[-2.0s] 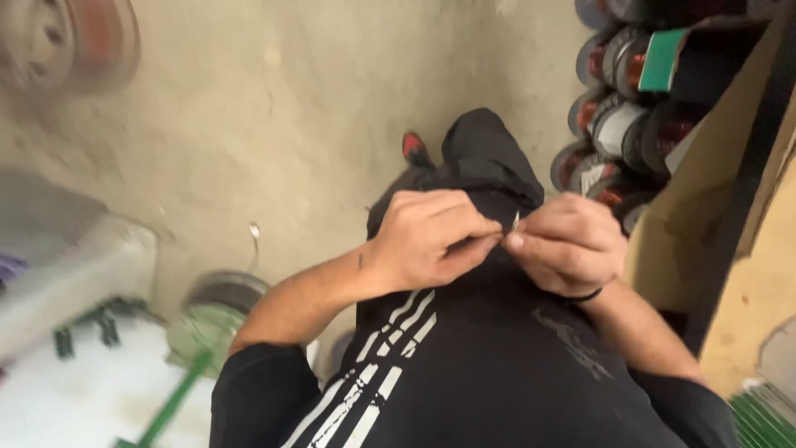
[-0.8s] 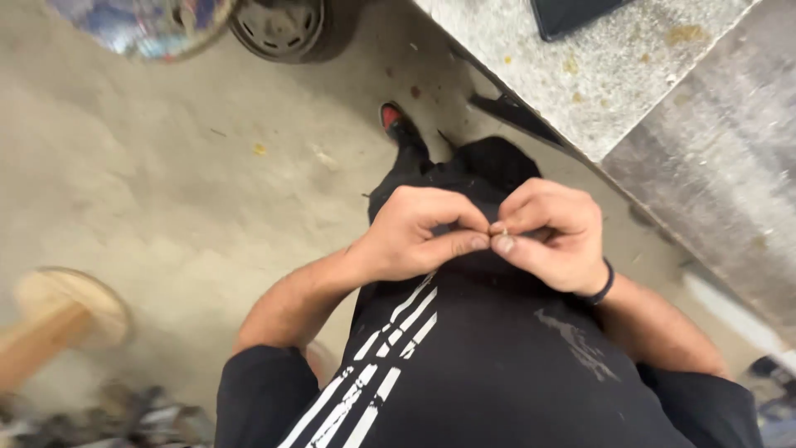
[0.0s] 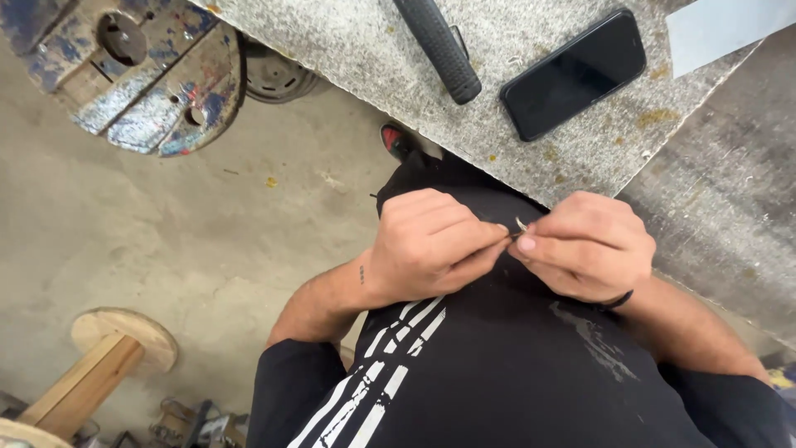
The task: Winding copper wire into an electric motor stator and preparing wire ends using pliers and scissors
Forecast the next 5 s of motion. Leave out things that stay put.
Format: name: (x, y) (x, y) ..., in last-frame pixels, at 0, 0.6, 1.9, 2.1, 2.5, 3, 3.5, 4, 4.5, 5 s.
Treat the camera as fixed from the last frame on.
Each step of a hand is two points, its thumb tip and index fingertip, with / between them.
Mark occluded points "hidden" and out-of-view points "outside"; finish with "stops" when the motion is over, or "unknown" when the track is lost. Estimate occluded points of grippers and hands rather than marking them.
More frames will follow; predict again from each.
short copper wire with pale string tie: (514, 233) (527, 242) (529, 224) (527, 225) (525, 228) (523, 225) (525, 230) (529, 248) (521, 246) (519, 232)
left hand: (502, 229)/(499, 234) (521, 247)/(515, 236) (515, 224)/(523, 217) (512, 224)/(519, 217) (515, 225)/(520, 219) (513, 220)/(512, 219) (514, 224)/(511, 223) (519, 243)/(519, 242) (516, 245)/(511, 245) (509, 224)/(505, 231)
right hand: (510, 248)/(523, 246) (545, 251)/(554, 232) (529, 227)/(531, 216) (534, 228)/(548, 193) (535, 226)/(541, 223) (530, 220)/(534, 221) (535, 224)/(528, 201) (543, 240)/(534, 244) (524, 233)/(526, 246) (556, 255)/(554, 249)

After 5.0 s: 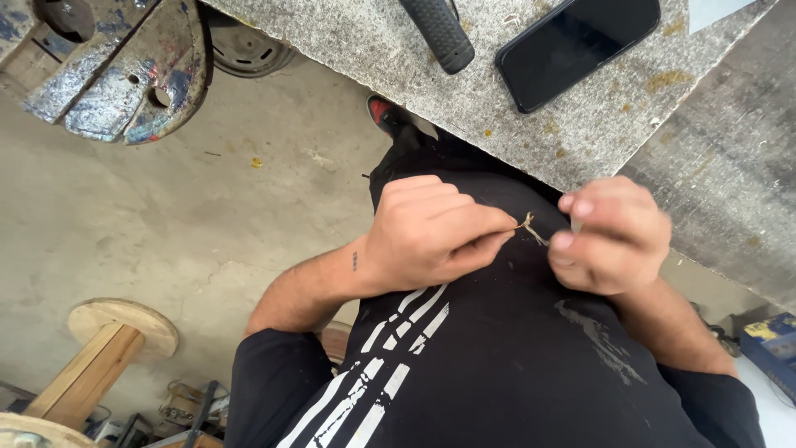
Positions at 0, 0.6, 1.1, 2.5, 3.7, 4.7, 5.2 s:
short copper wire with pale string tie: (521, 225) (526, 223) (528, 221) (535, 216) (502, 208) (492, 225) (495, 227)
left hand: (510, 217)/(505, 224) (517, 224)/(504, 224) (514, 220)/(510, 218) (528, 209)/(528, 209) (494, 210)/(486, 211) (486, 223)/(477, 231) (486, 220)/(493, 232)
right hand: (560, 246)/(558, 239) (531, 220)/(551, 211) (531, 224)/(542, 217) (526, 237)/(551, 206) (514, 204)/(510, 206) (487, 221)/(496, 223) (502, 215)/(509, 216)

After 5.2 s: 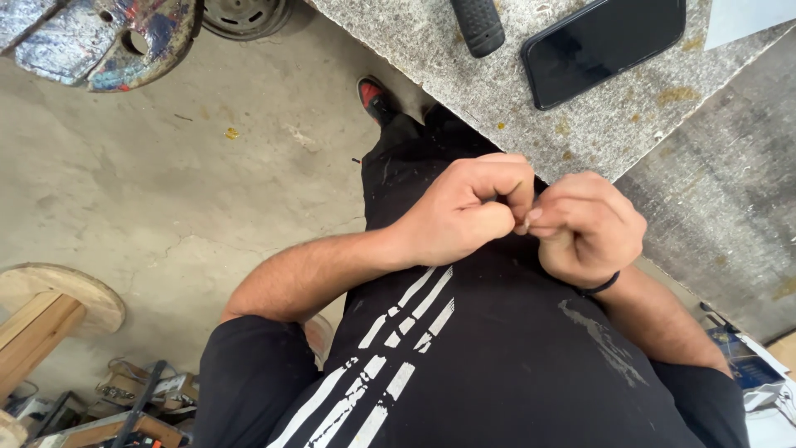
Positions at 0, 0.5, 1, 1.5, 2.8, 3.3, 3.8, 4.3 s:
short copper wire with pale string tie: (519, 224) (542, 206) (540, 205) (553, 231) (553, 232) (546, 228) (542, 226) (544, 235)
left hand: (509, 216)/(517, 229) (533, 209)/(540, 208) (527, 202)/(532, 211) (543, 222)/(535, 225) (544, 241)/(546, 224) (534, 233)/(532, 225) (535, 229)/(532, 225) (538, 241)/(532, 238)
right hand: (529, 213)/(531, 214) (562, 197)/(556, 192) (540, 207)/(551, 206) (556, 249)/(560, 215) (570, 235)/(572, 220) (568, 231)/(581, 214) (544, 222)/(560, 221) (556, 222)/(566, 219)

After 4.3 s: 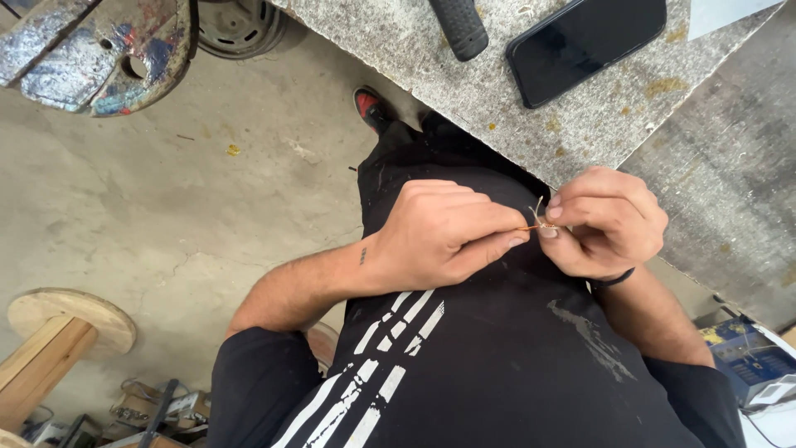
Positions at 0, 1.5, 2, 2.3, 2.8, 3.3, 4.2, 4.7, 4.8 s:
short copper wire with pale string tie: (532, 228) (492, 210) (452, 204) (453, 197) (449, 198) (405, 191) (373, 198) (384, 214) (389, 216)
left hand: (525, 234)/(520, 231) (480, 214)/(472, 215) (427, 216)/(435, 209) (441, 199)/(441, 194) (435, 203)/(438, 196) (402, 206)/(408, 180) (367, 212)/(370, 181) (381, 234)/(385, 212) (383, 233)/(387, 212)
right hand: (545, 215)/(554, 211) (506, 203)/(525, 199) (456, 194)/(465, 190) (460, 190)/(465, 185) (453, 192)/(459, 185) outside outside outside outside

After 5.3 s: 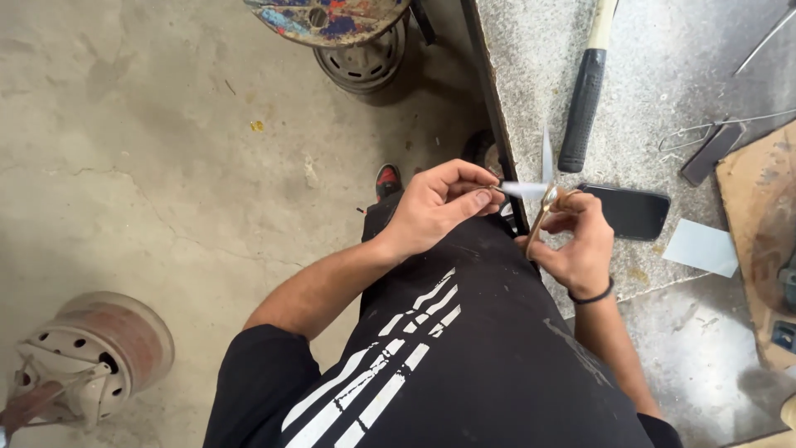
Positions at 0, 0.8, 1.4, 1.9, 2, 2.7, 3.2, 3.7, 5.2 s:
short copper wire with pale string tie: (496, 188) (497, 204) (494, 191) (484, 186) (483, 187) (473, 168) (399, 152) (462, 174) outside
scissors with brass handles: (549, 195) (518, 203) (513, 200) (510, 197) (511, 198) (621, 113) (660, 58) (625, 65) (625, 65)
left hand: (489, 194)/(496, 179) (486, 202)/(492, 183) (486, 193)/(491, 178) (474, 196)/(482, 178) (472, 196)/(480, 179) (462, 178)/(471, 160) (392, 151)/(396, 148) (460, 167)/(466, 167) outside
right hand: (517, 238)/(562, 208) (518, 227)/(539, 210) (509, 223)/(533, 207) (508, 219)/(532, 200) (506, 219)/(532, 202) (584, 153)/(627, 141) (621, 98)/(646, 101) (545, 211)/(548, 203) outside

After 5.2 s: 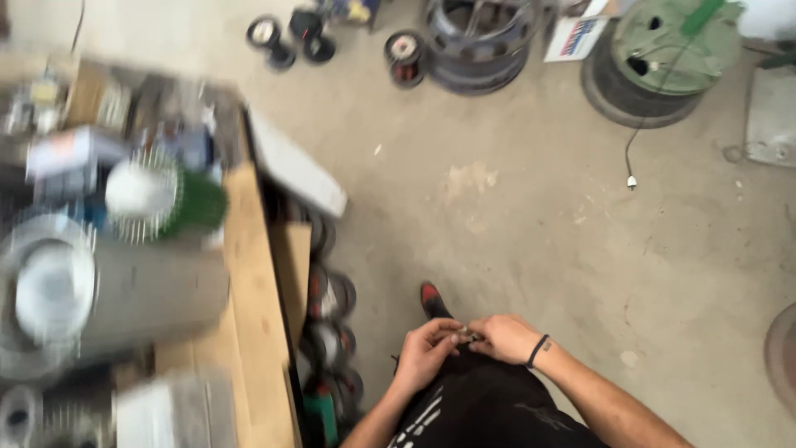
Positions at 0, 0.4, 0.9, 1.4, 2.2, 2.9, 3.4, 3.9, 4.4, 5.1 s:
short copper wire with pale string tie: (461, 331) (446, 151) outside outside (459, 76) (520, 314) outside outside outside outside
blue-handled cutting pliers: hidden hidden hidden outside (455, 64) (367, 314) outside outside outside outside
left hand: (457, 336)/(460, 329) (438, 152)/(445, 149) outside outside (463, 82)/(453, 78) (534, 313)/(520, 318) outside outside outside outside
right hand: (472, 347)/(478, 339) (497, 199)/(497, 194) outside outside (446, 64)/(457, 68) (360, 327)/(370, 323) (445, 447)/outside outside outside outside

